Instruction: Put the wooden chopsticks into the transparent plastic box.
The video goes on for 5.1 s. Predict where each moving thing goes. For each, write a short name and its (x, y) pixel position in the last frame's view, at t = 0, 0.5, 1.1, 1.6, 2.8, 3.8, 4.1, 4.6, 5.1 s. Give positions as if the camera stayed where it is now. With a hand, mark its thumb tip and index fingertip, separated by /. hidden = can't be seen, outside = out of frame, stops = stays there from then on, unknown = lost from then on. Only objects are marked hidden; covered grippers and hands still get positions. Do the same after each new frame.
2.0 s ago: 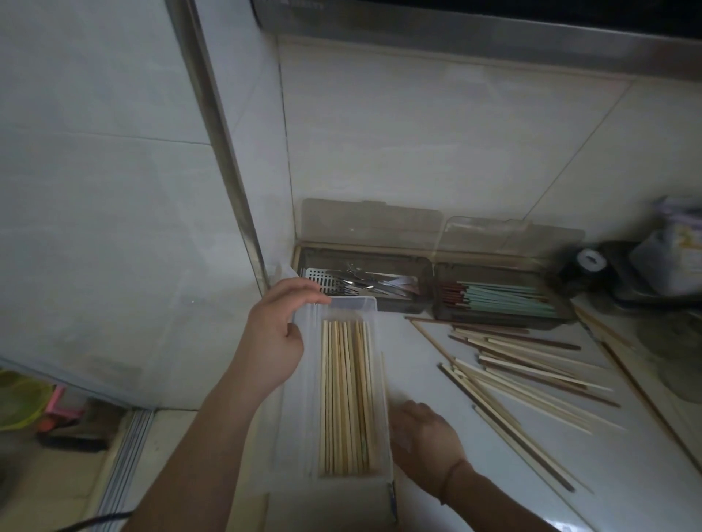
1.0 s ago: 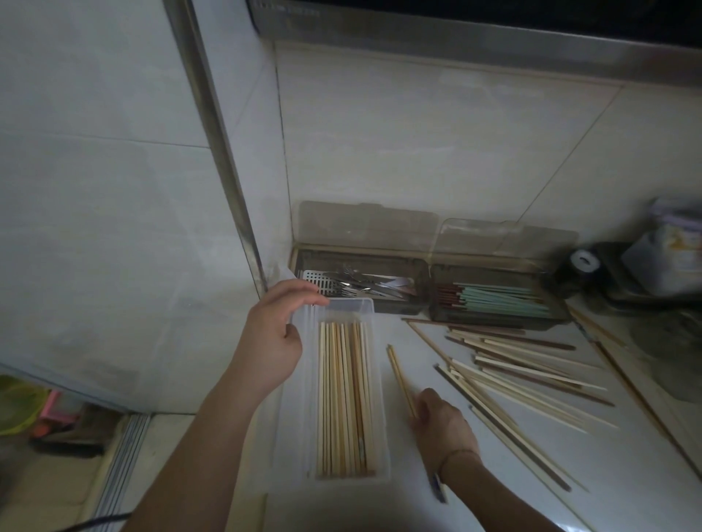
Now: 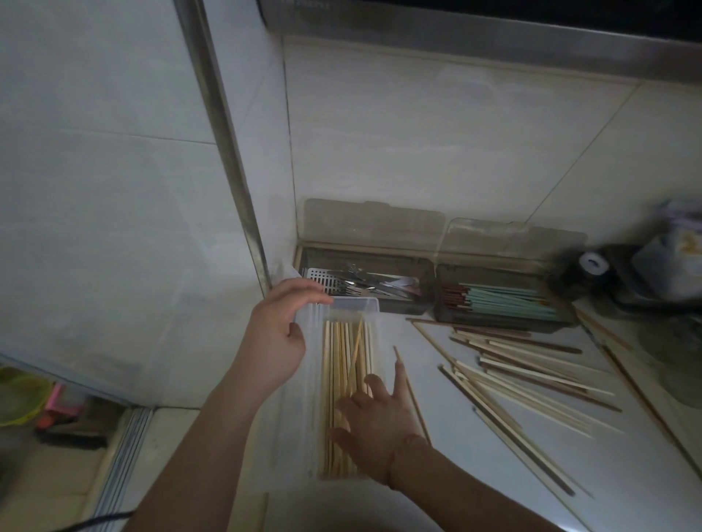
transparent plastic box with hinged lid: (341, 390) (343, 393) (362, 397) (377, 399) (375, 385) (407, 405) stops
wooden chopstick with blue label: (420, 420) (421, 420) (380, 378) (384, 402) stops
tan wooden chopstick: (462, 371) (462, 371) (462, 371) (462, 371) (384, 404) hidden hidden hidden hidden
pale wooden chopstick: (519, 429) (519, 429) (519, 429) (519, 429) (519, 429) (542, 380) (417, 395) hidden hidden
pale wooden chopstick: hidden hidden hidden hidden hidden hidden hidden (536, 415) (507, 418)
left hand: (282, 329)/(328, 302) (285, 329)/(331, 301) (300, 337)/(340, 307) (305, 347)/(344, 319) (363, 442)/(363, 419) (439, 477)/(420, 390) (412, 466)/(400, 390) (414, 460)/(416, 405) (399, 383)/(381, 345)
right hand: (335, 425)/(349, 403) (413, 419)/(414, 388) (382, 394)/(372, 393) (449, 395)/(438, 389) (392, 432)/(376, 423) (524, 369)/(514, 374) (421, 425)/(394, 404) (491, 397)/(484, 382) (490, 411)/(493, 415)

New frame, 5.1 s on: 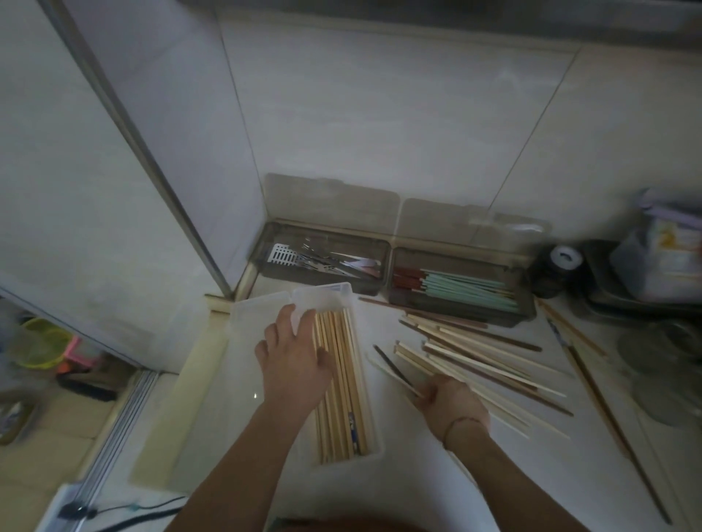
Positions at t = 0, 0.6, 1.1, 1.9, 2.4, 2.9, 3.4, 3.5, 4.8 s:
pale wooden chopstick: (428, 399) (332, 371) hidden hidden hidden hidden hidden hidden hidden
pale wooden chopstick: hidden hidden hidden (477, 361) (327, 338) (328, 368) (338, 373) stops
pale wooden chopstick: hidden hidden hidden hidden hidden hidden (486, 344) (485, 346) (345, 330)
left hand: (322, 350)/(310, 312) (296, 338)/(301, 310) (295, 338)/(303, 313) (296, 341)/(312, 325) (293, 336)/(288, 300) (295, 336)/(290, 300) (295, 336)/(292, 301) stops
right hand: (419, 392)/(422, 397) (319, 380)/(316, 376) (420, 355)/(413, 352) (459, 359)/(451, 360) (332, 338)/(306, 325) (333, 357)/(320, 354) (467, 369)/(451, 337) (467, 365)/(452, 335) (334, 333)/(318, 321)

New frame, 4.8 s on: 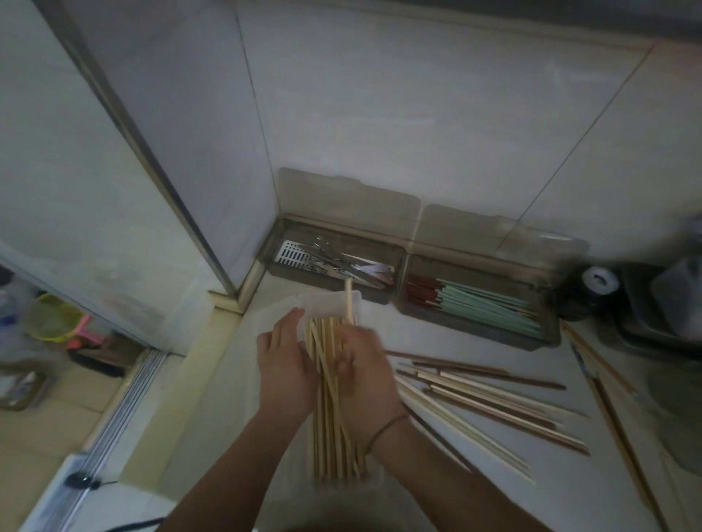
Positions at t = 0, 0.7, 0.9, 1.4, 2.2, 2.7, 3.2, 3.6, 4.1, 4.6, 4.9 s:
pale wooden chopstick: (499, 389) (499, 389) (502, 390) (476, 330) (355, 391) hidden hidden hidden hidden hidden hidden
tan wooden chopstick: hidden hidden hidden hidden hidden (486, 403) (460, 354) (339, 352) (337, 387) hidden hidden
left hand: (295, 347)/(299, 313) (298, 350)/(304, 312) (298, 349)/(305, 313) (298, 350)/(306, 313) (299, 349)/(308, 318) (298, 352)/(311, 323) stops
right hand: (338, 352)/(322, 336) (469, 380)/(459, 376) (496, 412)/(484, 393) (472, 321)/(478, 297) (357, 376)/(343, 360) (464, 406)/(465, 400) (459, 355)/(455, 350) (342, 366)/(319, 357) (329, 386)/(331, 379) (349, 403)/(339, 396) (483, 413)/(479, 405)

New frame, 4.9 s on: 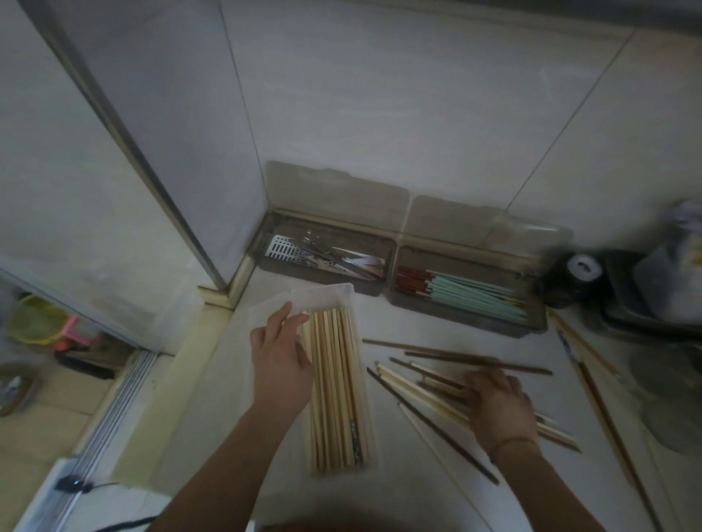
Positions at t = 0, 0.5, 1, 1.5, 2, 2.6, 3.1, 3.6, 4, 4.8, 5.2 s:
pale wooden chopstick: (483, 393) (448, 326) (330, 377) hidden hidden hidden hidden hidden hidden hidden hidden
pale wooden chopstick: (499, 409) (499, 409) (499, 409) (499, 409) (498, 416) (469, 383) (325, 374) hidden hidden hidden hidden
pale wooden chopstick: hidden hidden hidden (447, 409) (447, 409) (447, 409) (447, 409) (448, 409) (449, 409) (333, 369) (331, 385)
right hand: (473, 399)/(469, 392) (452, 329)/(440, 328) (340, 398)/(337, 382) (476, 398)/(469, 399) (481, 413)/(476, 407) (454, 388)/(464, 389) (315, 364)/(306, 346) (363, 391)/(355, 393) (452, 424)/(452, 422) (334, 397)/(325, 390) (336, 424)/(325, 405)

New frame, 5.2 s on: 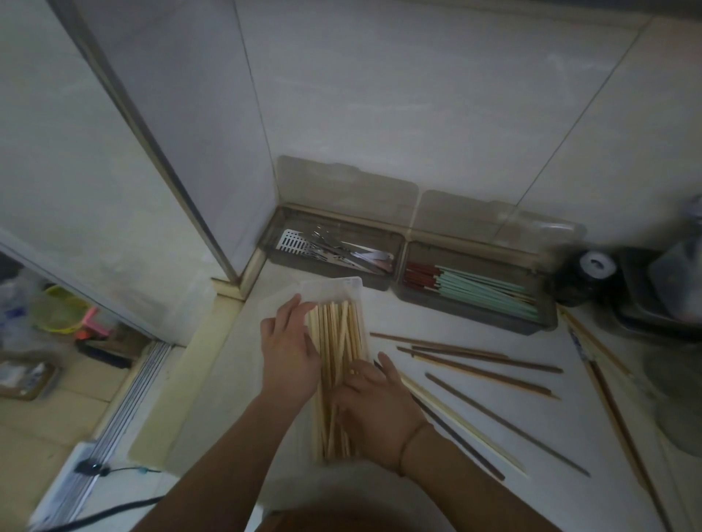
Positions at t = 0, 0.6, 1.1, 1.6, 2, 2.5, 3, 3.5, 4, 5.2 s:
pale wooden chopstick: (457, 418) (456, 418) (382, 337) (346, 376) hidden hidden hidden hidden hidden hidden
cream wooden chopstick: (461, 424) (461, 424) (461, 424) (461, 424) (456, 420) (440, 322) (376, 315) (342, 366) hidden hidden
thin pale wooden chopstick: (450, 460) (450, 460) (450, 460) (450, 460) (450, 460) (450, 460) hidden hidden hidden (330, 375)
right hand: (342, 413)/(332, 395) (450, 424)/(452, 424) (378, 347)/(366, 346) (346, 395)/(339, 392) (447, 408)/(444, 408) (435, 321)/(434, 314) (379, 314)/(365, 313) (353, 387)/(337, 368) (401, 408)/(394, 408) (332, 400)/(331, 393)

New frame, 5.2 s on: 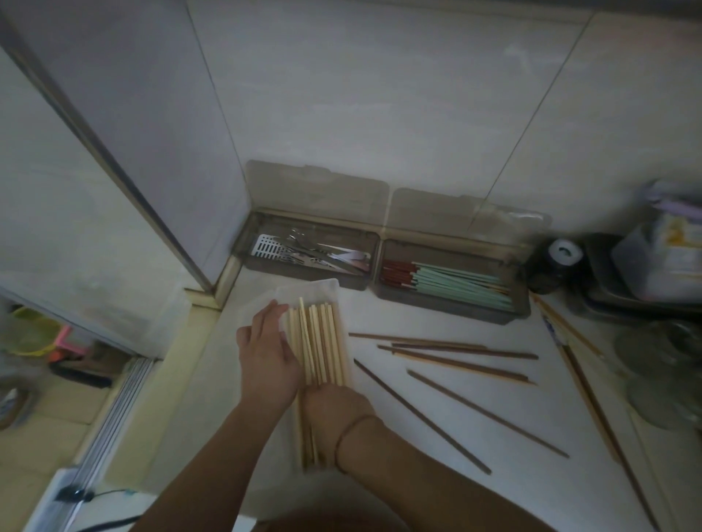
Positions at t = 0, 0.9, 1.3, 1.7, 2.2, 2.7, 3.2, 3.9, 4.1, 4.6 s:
pale wooden chopstick: (653, 472) (620, 413) (605, 385) (330, 327) (310, 385) hidden hidden hidden hidden hidden
pale wooden chopstick: hidden hidden hidden hidden hidden hidden (587, 380) (367, 361) (326, 364) (328, 381)
left hand: (278, 339)/(286, 308) (280, 340)/(287, 311) (279, 340)/(288, 311) (279, 342)/(289, 314) (275, 340)/(287, 311) (280, 339)/(286, 312) (283, 341)/(288, 312) (278, 341)/(290, 311) (279, 339)/(289, 309) (305, 349)/(276, 306)

